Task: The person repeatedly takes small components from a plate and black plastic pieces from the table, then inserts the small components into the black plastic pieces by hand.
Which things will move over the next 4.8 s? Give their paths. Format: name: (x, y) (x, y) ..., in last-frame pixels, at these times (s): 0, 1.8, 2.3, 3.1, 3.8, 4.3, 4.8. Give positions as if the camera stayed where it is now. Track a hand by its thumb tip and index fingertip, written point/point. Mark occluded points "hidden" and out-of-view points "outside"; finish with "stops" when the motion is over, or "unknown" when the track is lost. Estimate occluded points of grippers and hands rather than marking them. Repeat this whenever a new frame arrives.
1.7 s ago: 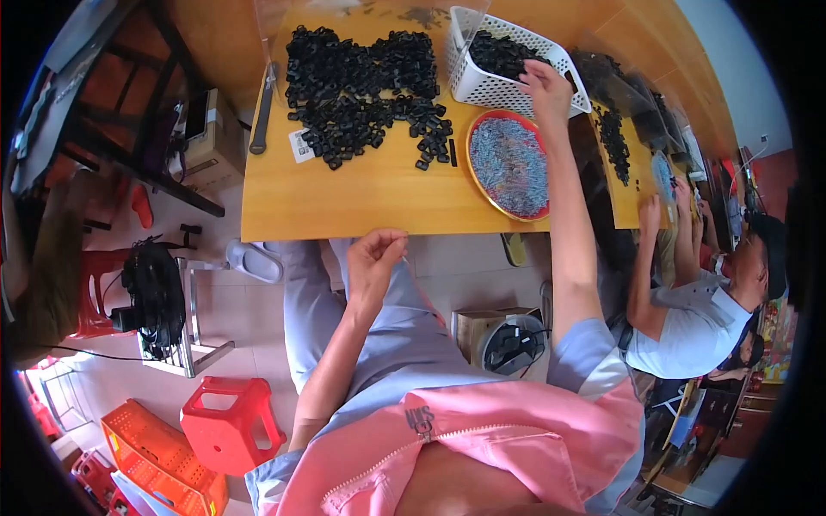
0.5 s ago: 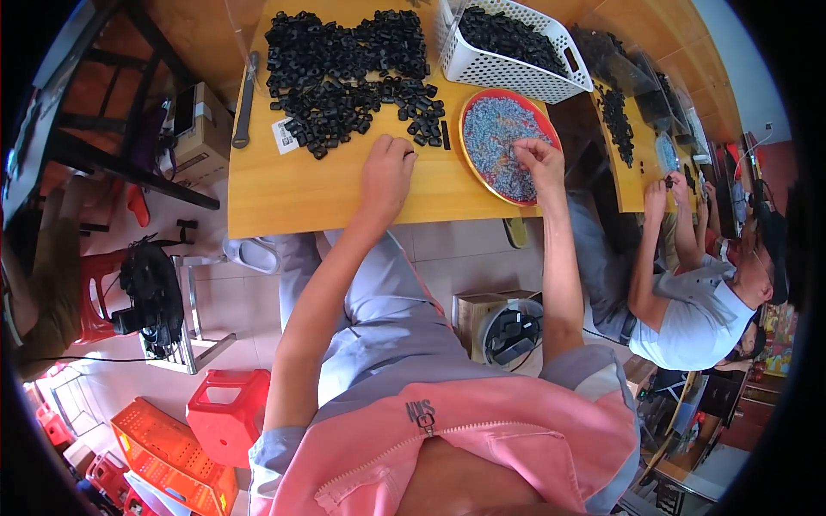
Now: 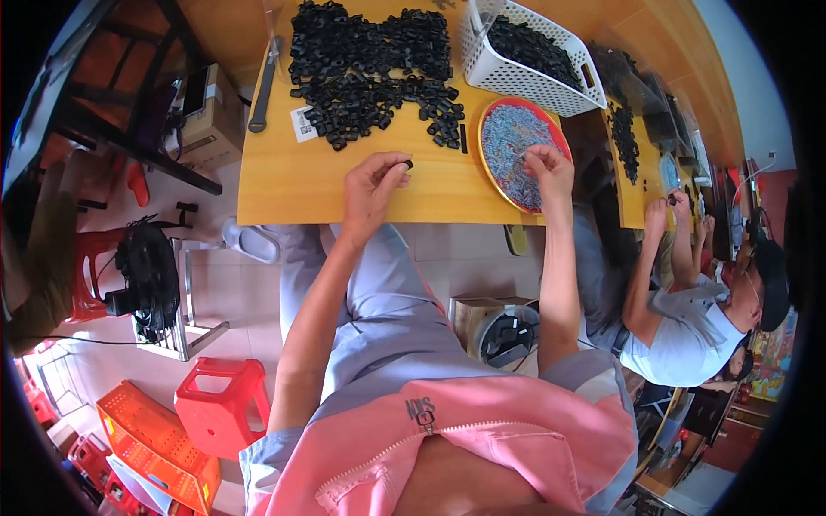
small metal spring: hidden hidden (512, 157) (427, 153) (416, 162) stops
right hand: (527, 151)/(526, 150) (534, 151)/(532, 144) (523, 154)/(521, 148) (428, 156)/(429, 150) (416, 165)/(422, 159) stops

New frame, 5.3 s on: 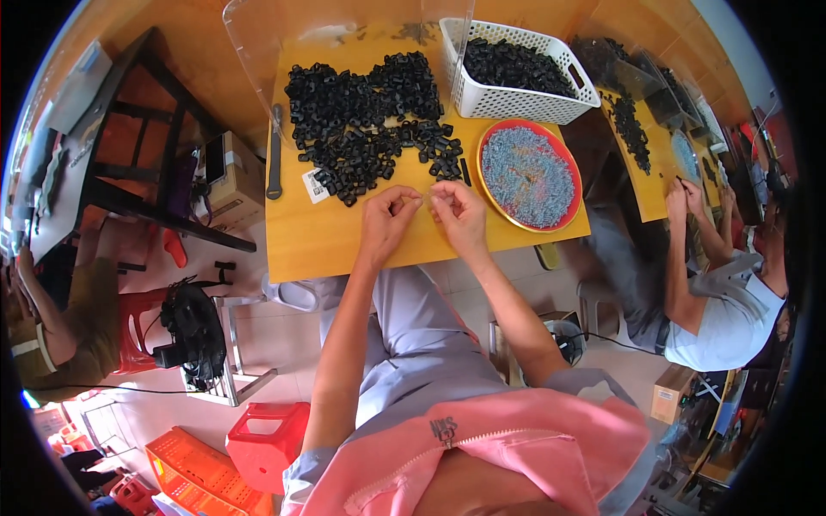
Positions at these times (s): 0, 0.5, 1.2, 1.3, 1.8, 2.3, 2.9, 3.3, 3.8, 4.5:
small metal spring: (431, 196) (420, 199) hidden hidden hidden (481, 189) (417, 206) (405, 202) (406, 206) hidden
left hand: (417, 202)/(414, 199) (414, 199)/(411, 202) (400, 205)/(409, 196) (403, 202)/(408, 194) (408, 211)/(409, 203) (414, 219)/(408, 206) (391, 208)/(389, 200) (394, 210)/(389, 201) (400, 213)/(396, 203) (393, 209)/(389, 199)
right hand: (434, 199)/(434, 191) (426, 205)/(425, 198) (547, 178)/(545, 170) (549, 176)/(546, 170) (543, 173)/(542, 166) (486, 190)/(484, 186) (422, 206)/(420, 202) (410, 204)/(408, 200) (409, 209)/(412, 202) (407, 146)/(409, 142)

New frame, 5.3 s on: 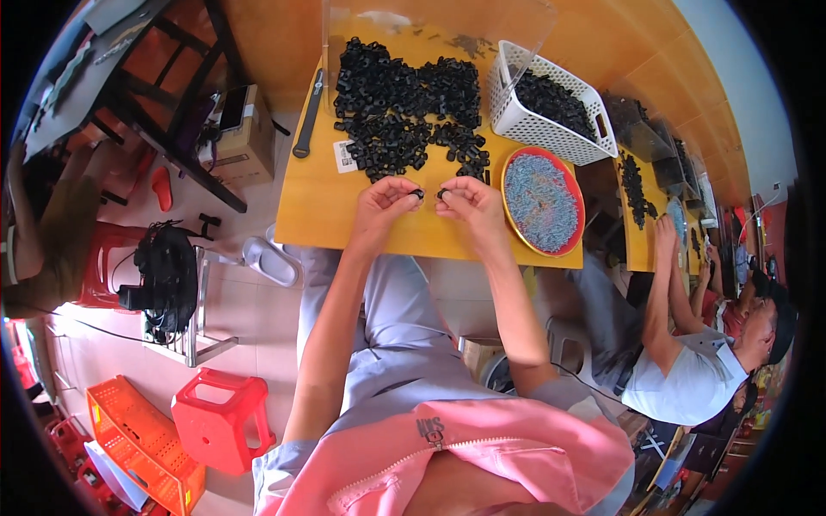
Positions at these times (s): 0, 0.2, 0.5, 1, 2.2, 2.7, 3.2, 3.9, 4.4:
black plastic clip piece: (441, 193) (434, 195) (429, 197) (431, 206) (427, 201) (434, 205) (427, 209) hidden hidden
left hand: (415, 198)/(414, 187) (416, 201)/(415, 190) (419, 203)/(419, 192) (423, 209)/(424, 200) (421, 198)/(421, 196) (424, 201)/(423, 198) (420, 203)/(420, 203) (422, 212)/(422, 211) (426, 212)/(425, 210)
right hand: (446, 193)/(443, 187) (439, 196)/(437, 190) (433, 197)/(431, 191) (434, 204)/(435, 205) (421, 206)/(428, 194) (427, 207)/(434, 195) (428, 213)/(430, 199) (558, 133)/(556, 123) (533, 203)/(535, 196)

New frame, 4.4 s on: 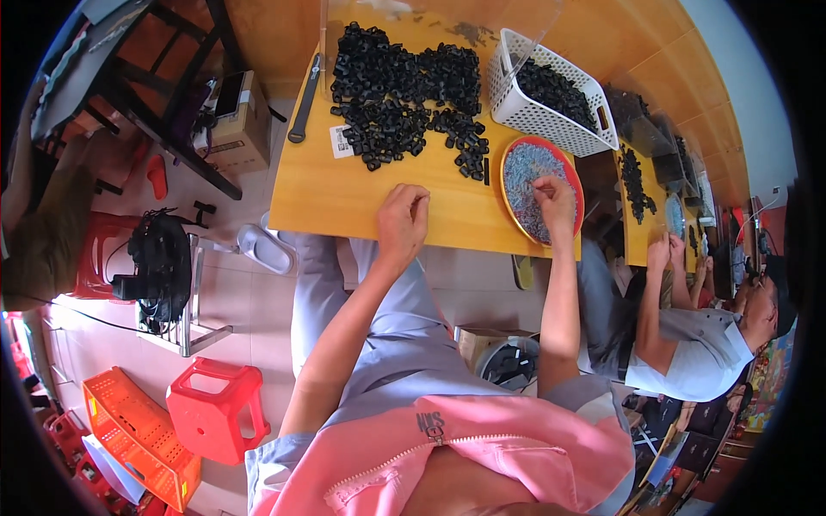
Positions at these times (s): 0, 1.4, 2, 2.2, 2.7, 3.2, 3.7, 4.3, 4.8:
black plastic clip piece: hidden hidden hidden hidden hidden hidden (452, 168) (443, 191) (443, 198)
left hand: (424, 199)/(422, 196) (411, 156)/(414, 151) (430, 186)/(428, 178) (431, 195)/(429, 187) (435, 201)/(433, 194) (415, 185)/(420, 174) (419, 184)/(422, 174) (433, 194)/(436, 184) (436, 199)/(437, 194)
right hand: (532, 193)/(535, 186) (465, 202)/(463, 197) (470, 200)/(468, 196) (463, 199)/(457, 195) (448, 199)/(448, 195) (429, 145)/(432, 141) (455, 170)/(452, 165) (450, 190)/(449, 186) (445, 196)/(445, 196)

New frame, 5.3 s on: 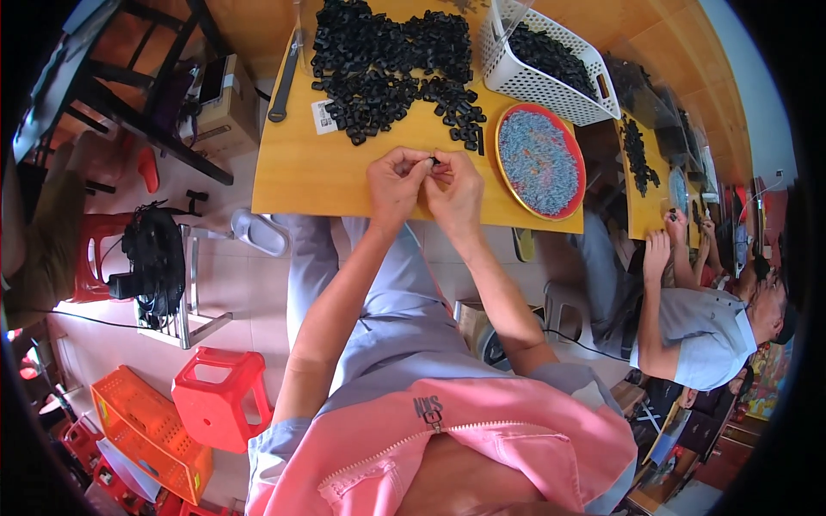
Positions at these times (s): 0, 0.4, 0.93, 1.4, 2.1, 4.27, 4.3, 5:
right hand: (427, 171)/(435, 155) (434, 171)/(444, 155) (442, 169)/(447, 151) (576, 46)/(581, 26) (537, 167)/(541, 162) (533, 171)/(536, 162) (533, 171)/(536, 163) (544, 161)/(544, 157)

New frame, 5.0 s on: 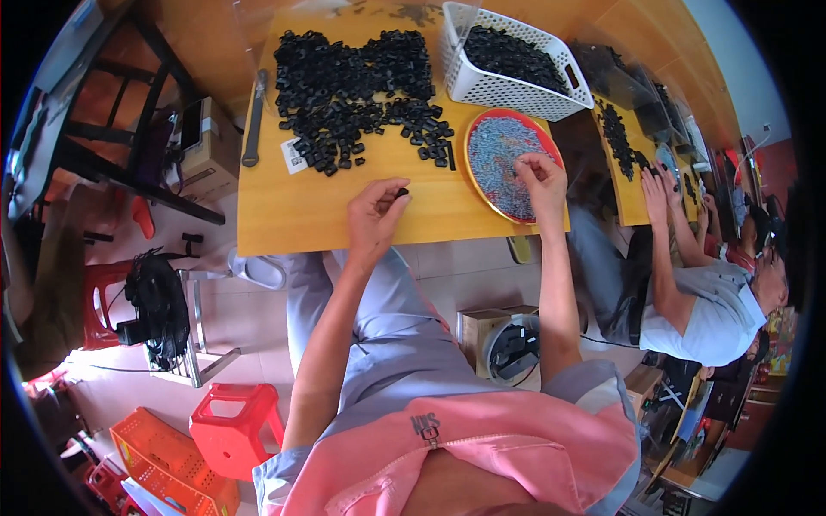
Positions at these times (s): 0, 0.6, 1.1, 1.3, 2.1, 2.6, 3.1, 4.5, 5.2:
black plastic clip piece: (403, 192) (392, 185) (400, 222) (404, 282) (355, 299) (358, 306) (363, 311) (350, 191) (393, 179)
black plastic clip piece: hidden hidden hidden hidden hidden hidden hidden (382, 164) (404, 173)
small metal spring: (515, 163) (423, 193) (404, 217) hidden hidden hidden hidden hidden hidden
left hand: (405, 196)/(405, 184) (396, 190)/(395, 179) (394, 221)/(390, 215) (397, 282)/(395, 278) (345, 299)/(348, 289) (352, 305)/(355, 299) (355, 307)/(358, 304) (344, 190)/(344, 180) (386, 182)/(388, 171)
right hand: (518, 165)/(518, 161) (429, 199)/(431, 191) (414, 225)/(413, 217) (419, 288)/(414, 277) (379, 316)/(376, 303) (381, 312)/(379, 308) (376, 313)/(377, 310) (389, 169)/(381, 155) (408, 176)/(402, 166)

